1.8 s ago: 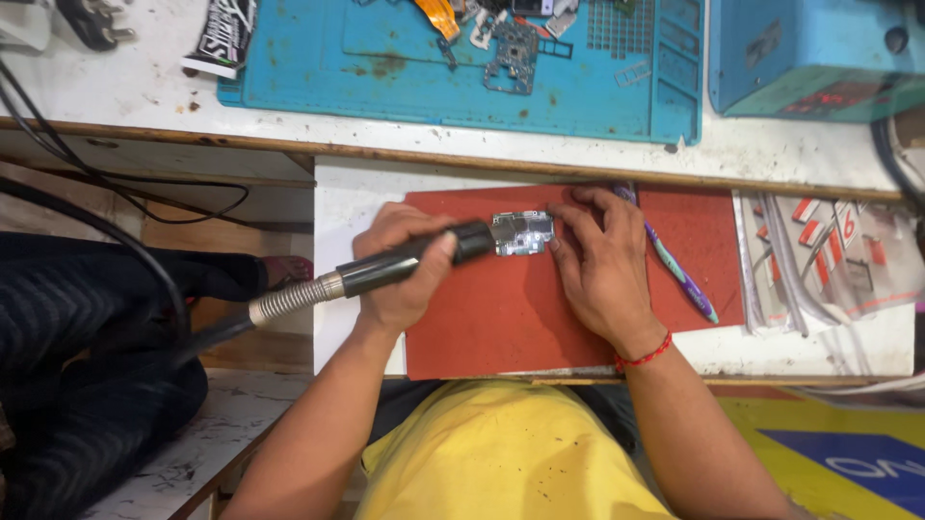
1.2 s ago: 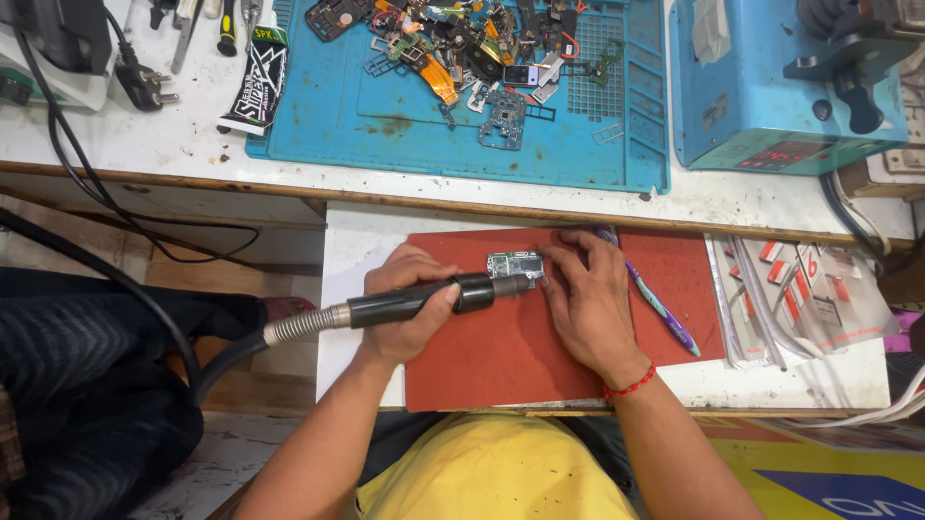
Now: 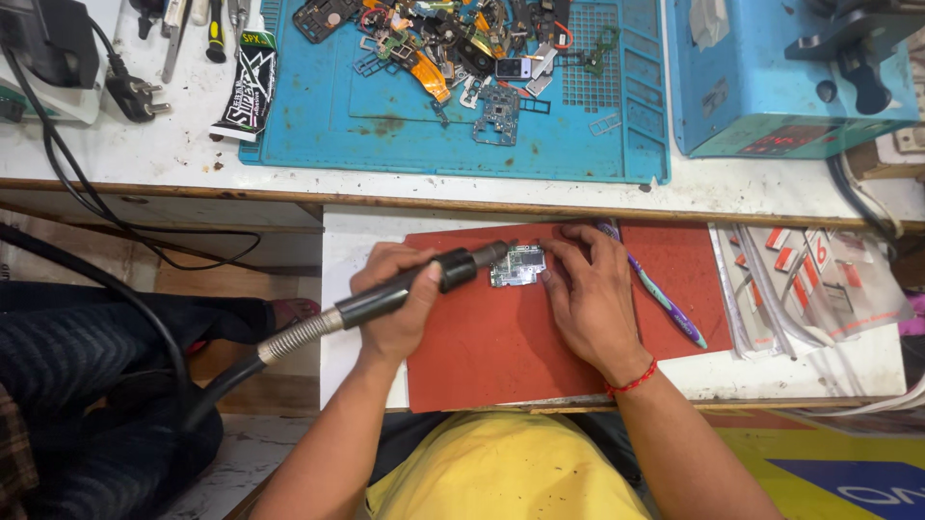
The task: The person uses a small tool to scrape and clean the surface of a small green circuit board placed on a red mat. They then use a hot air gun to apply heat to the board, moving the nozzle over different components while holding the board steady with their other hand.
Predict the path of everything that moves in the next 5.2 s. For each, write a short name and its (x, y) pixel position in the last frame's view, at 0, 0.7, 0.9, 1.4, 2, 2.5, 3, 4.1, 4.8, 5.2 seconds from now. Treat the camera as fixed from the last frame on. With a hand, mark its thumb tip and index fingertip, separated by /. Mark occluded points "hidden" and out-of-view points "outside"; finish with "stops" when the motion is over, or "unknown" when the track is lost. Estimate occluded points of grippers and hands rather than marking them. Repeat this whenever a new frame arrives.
left hand: (436, 268)/(432, 257) (443, 278)/(440, 263) (439, 272)/(436, 260) (430, 280)/(431, 270) (437, 274)/(436, 260) (439, 282)/(440, 272) (444, 296)/(444, 290) (441, 290)/(439, 278) (443, 282)/(439, 268) (446, 294)/(445, 280)

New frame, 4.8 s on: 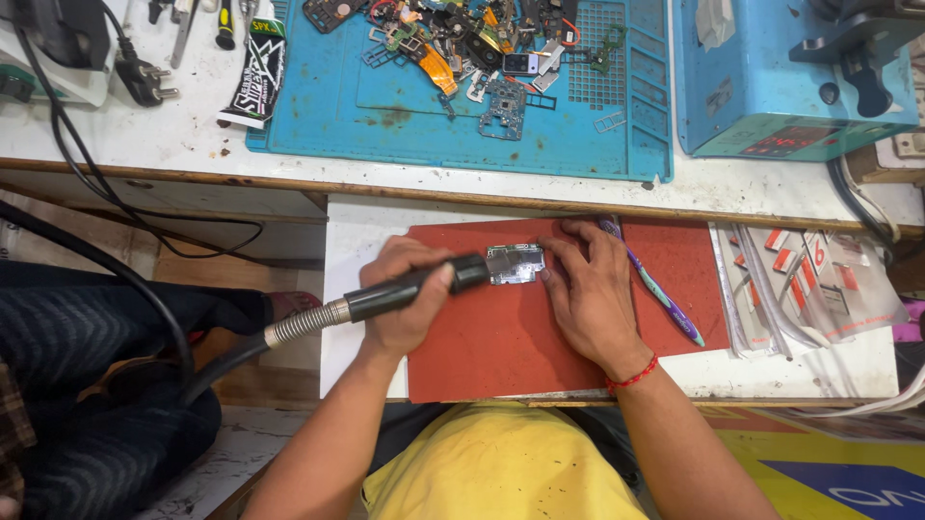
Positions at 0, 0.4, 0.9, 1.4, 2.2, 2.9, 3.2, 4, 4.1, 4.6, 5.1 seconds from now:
black hot air gun: (408, 290) (410, 296) (388, 286) (403, 286) (405, 283) (404, 280) (403, 283) (387, 286) (401, 297) (393, 294) (392, 285)
purple and green toothbrush: (653, 287) (653, 287) (646, 284) (586, 270) (586, 138) (595, 142) (646, 258) stops
left hand: (448, 274)/(445, 260) (451, 286)/(450, 272) (426, 269)/(427, 256) (443, 271)/(442, 260) (441, 271)/(445, 258) (442, 269)/(445, 255) (442, 269)/(444, 258) (423, 262)/(425, 254) (441, 285)/(443, 275) (431, 279)/(435, 271) (431, 265)/(429, 255)
right hand: (547, 273)/(543, 241) (548, 275)/(544, 241) (601, 266)/(613, 243) (588, 276)/(583, 237) (545, 118)/(555, 127) (550, 127)/(564, 128) (603, 241)/(602, 231) (534, 276)/(534, 247) stops

